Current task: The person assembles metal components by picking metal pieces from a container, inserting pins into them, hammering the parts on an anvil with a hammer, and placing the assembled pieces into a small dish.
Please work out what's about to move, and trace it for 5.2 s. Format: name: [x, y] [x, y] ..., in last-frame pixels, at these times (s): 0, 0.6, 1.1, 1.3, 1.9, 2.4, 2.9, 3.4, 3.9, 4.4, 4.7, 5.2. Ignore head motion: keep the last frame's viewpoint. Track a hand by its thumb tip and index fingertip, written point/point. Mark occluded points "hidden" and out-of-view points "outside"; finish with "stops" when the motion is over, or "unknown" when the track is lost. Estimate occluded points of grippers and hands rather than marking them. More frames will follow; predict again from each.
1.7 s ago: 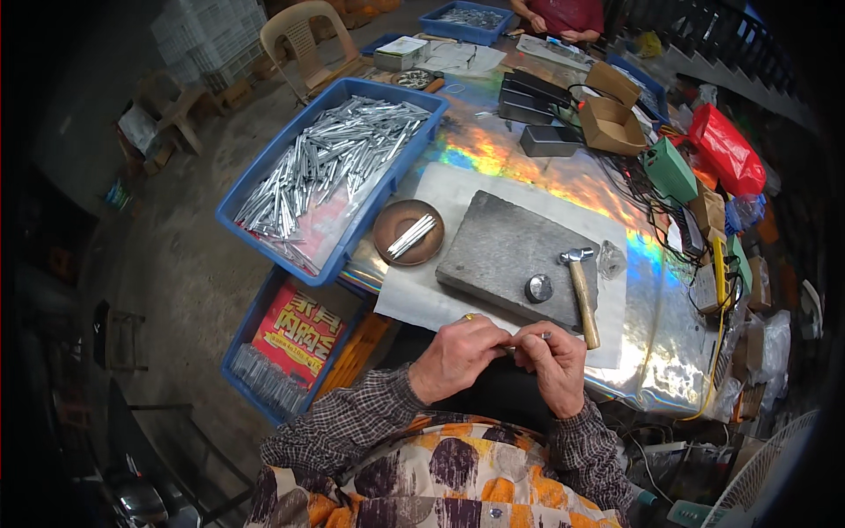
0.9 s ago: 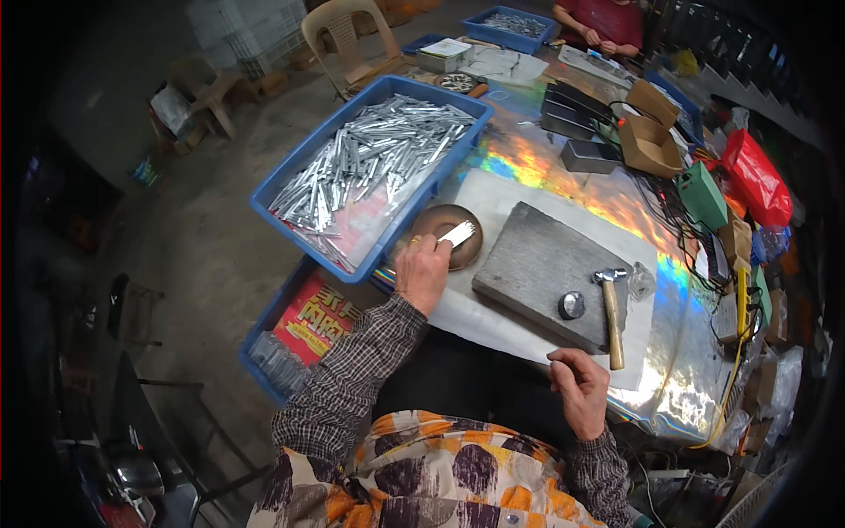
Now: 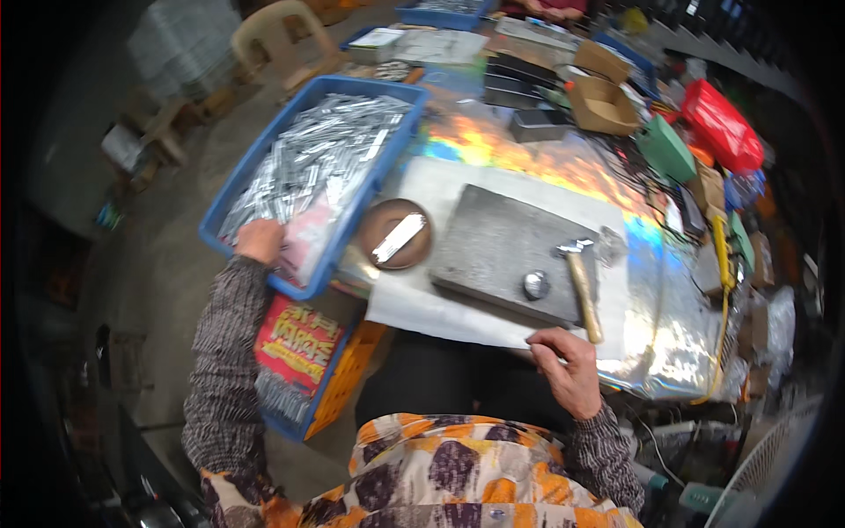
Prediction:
slim silver metal piece: hidden [315, 215] [461, 249] [474, 254] [479, 260] [510, 303] [506, 309] [506, 312] [507, 313] [503, 306] [492, 305] [482, 303]
left hand: [274, 240]/[274, 242] [313, 215]/[316, 206] [462, 241]/[467, 229] [473, 251]/[479, 242] [481, 267]/[482, 262] [521, 314]/[524, 301] [513, 317]/[518, 305] [519, 322]/[522, 308] [521, 324]/[525, 312] [512, 314]/[516, 306] [503, 314]/[506, 304] [494, 312]/[497, 303]
right hand: [536, 345]/[534, 341] [608, 288]/[608, 283] [599, 275]/[599, 275] [603, 280]/[604, 279] [604, 312]/[604, 304] [542, 340]/[542, 333] [540, 341]/[540, 337] [540, 340]/[539, 340] [541, 341]/[543, 336] [545, 348]/[547, 344] [550, 359]/[552, 359] [554, 371]/[556, 370]

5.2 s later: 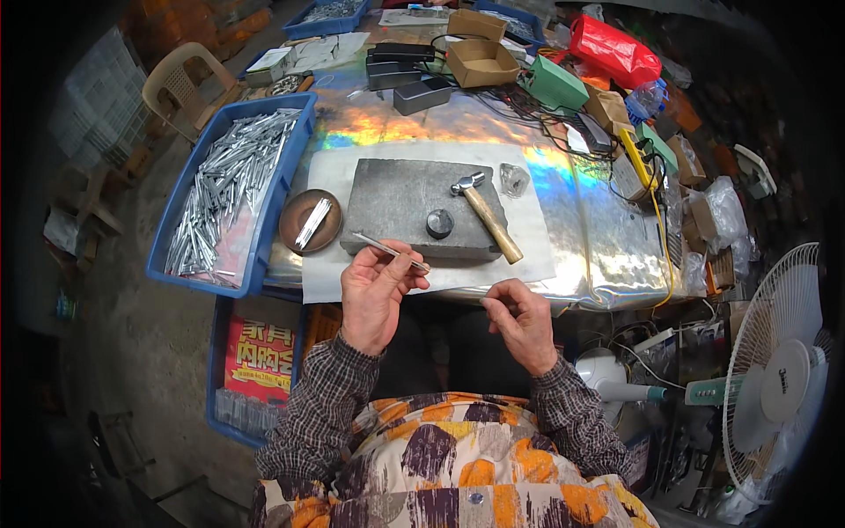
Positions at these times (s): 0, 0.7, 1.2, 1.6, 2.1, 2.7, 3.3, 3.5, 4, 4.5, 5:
ball-peen hammer with wooden handle: [487, 216] [487, 216] [487, 216] [487, 216] [487, 216] [487, 216] [487, 216] [487, 216] [485, 217] [489, 231] [524, 213]
slim silver metal piece: [391, 251] [399, 225] [414, 210] [414, 212] [416, 212] [435, 212] [440, 228] [439, 229] [445, 234] stops
left hand: [403, 256]/[404, 248] [409, 225]/[408, 217] [424, 213]/[423, 205] [422, 217]/[423, 209] [425, 218]/[426, 213] [432, 223]/[434, 213] [430, 228]/[435, 212] [429, 226]/[432, 212] [433, 224]/[431, 215] stops
right hand: [486, 301]/[489, 300] [479, 300]/[482, 298] [480, 290]/[481, 289] [478, 288]/[480, 287] [479, 270]/[481, 267] [442, 215]/[444, 195] [443, 251]/[442, 237] [443, 251]/[445, 236] [496, 262]/[502, 224] [513, 263]/[516, 245] [536, 261]/[539, 246]

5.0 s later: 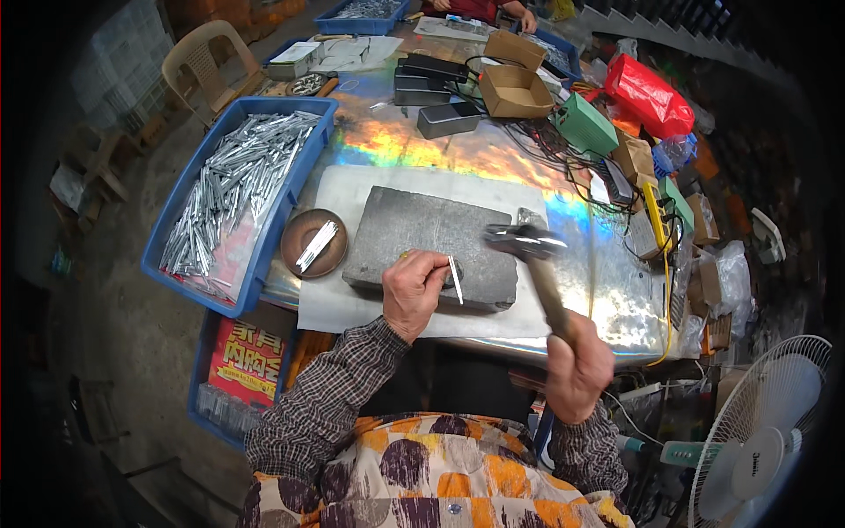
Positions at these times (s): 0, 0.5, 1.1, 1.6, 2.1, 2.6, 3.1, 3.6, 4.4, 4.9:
ball-peen hammer with wooden handle: [545, 285] [529, 280] [500, 270] stops
slim silver metal piece: [456, 280] [450, 269] [376, 260] [438, 316] [431, 332] [360, 290] [328, 239] hidden hidden hidden
slim silver metal piece: hidden hidden hidden hidden hidden hidden hidden hidden [229, 254] [332, 255]
left hand: [445, 267]/[445, 262] [443, 259]/[443, 251] [393, 252]/[394, 254] [432, 316]/[432, 298] [425, 334]/[429, 314] [370, 301]/[373, 291] [323, 255]/[322, 255] [222, 267]/[226, 267] [216, 261]/[215, 255] [313, 255]/[316, 248]
right hand: [547, 334]/[553, 319] [532, 318]/[539, 308] [510, 300]/[523, 277] [436, 342]/[441, 317] [432, 333]/[435, 323] [445, 322]/[437, 308] [449, 333]/[442, 329] [454, 333]/[446, 330] unknown

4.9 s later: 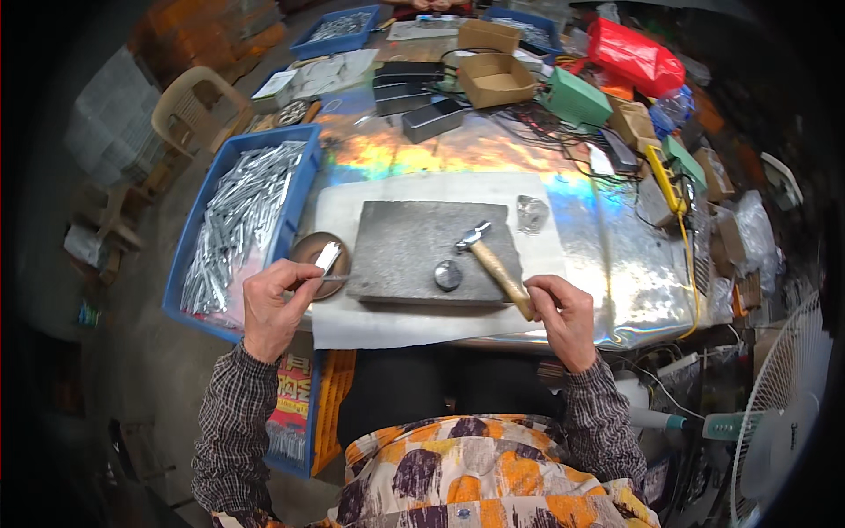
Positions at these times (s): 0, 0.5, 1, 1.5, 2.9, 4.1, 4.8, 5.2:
slim silver metal piece: [330, 277] [380, 272] [387, 264] [394, 267] [424, 294] [429, 305] [432, 305] [420, 298]
left hand: [312, 281]/[314, 273] [377, 272]/[376, 267] [392, 274]/[395, 271] [393, 278]/[397, 272] [434, 300]/[434, 294] [442, 305]/[438, 300] [446, 309]/[441, 293] [434, 305]/[437, 296]
right hand: [533, 292]/[528, 287] [540, 250]/[540, 244] [532, 237]/[532, 239] [544, 249]/[544, 247] [468, 326]/[473, 320] [475, 319]/[479, 315] [464, 317]/[468, 319] [461, 322]/[462, 320]

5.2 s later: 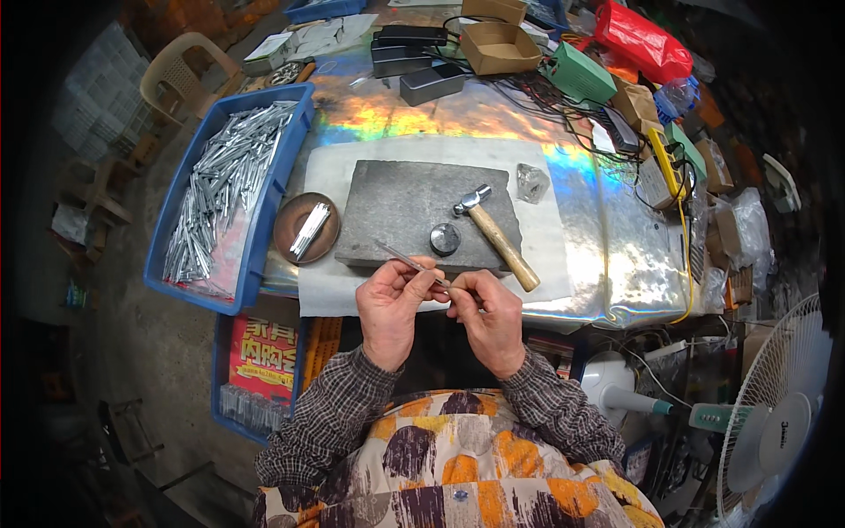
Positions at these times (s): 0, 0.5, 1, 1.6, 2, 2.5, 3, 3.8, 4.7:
ball-peen hammer with wooden handle: [495, 235] [495, 235] [495, 235] [495, 235] [495, 235] [495, 235] [495, 235] [499, 233] [605, 266]
slim silver metal piece: [412, 263] [415, 264] [407, 225] [423, 218] [427, 218] [447, 224] [450, 239] [456, 246] [454, 246]
left hand: [427, 270]/[430, 261] [428, 271]/[431, 262] [417, 231]/[420, 221] [428, 225]/[431, 220] [433, 227]/[433, 222] [442, 236]/[441, 221] stops
right hand: [454, 289]/[455, 287] [456, 285]/[456, 285] [480, 283]/[483, 276] [480, 283]/[483, 278] [481, 281]/[483, 276] [464, 240]/[468, 221] [443, 257]/[448, 249] [520, 274]/[525, 241] [586, 301]/[583, 290]

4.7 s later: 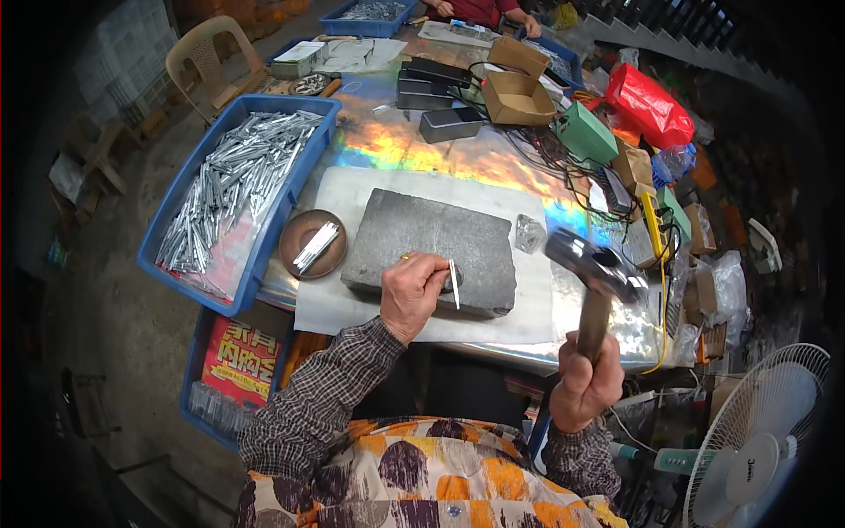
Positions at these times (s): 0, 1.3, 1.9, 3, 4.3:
ball-peen hammer with wooden handle: [594, 317] [489, 270] [494, 276] stops
slim silver metal piece: [454, 284] [405, 301] [425, 327] [324, 261] [323, 258]
left hand: [443, 270]/[443, 264] [404, 296]/[405, 288] [409, 334]/[415, 318] [304, 257]/[307, 254] [204, 240]/[203, 249]
right hand: [573, 346]/[571, 336] [470, 317]/[482, 285] [421, 330]/[425, 324] [451, 337]/[443, 331] [447, 338]/[440, 334]

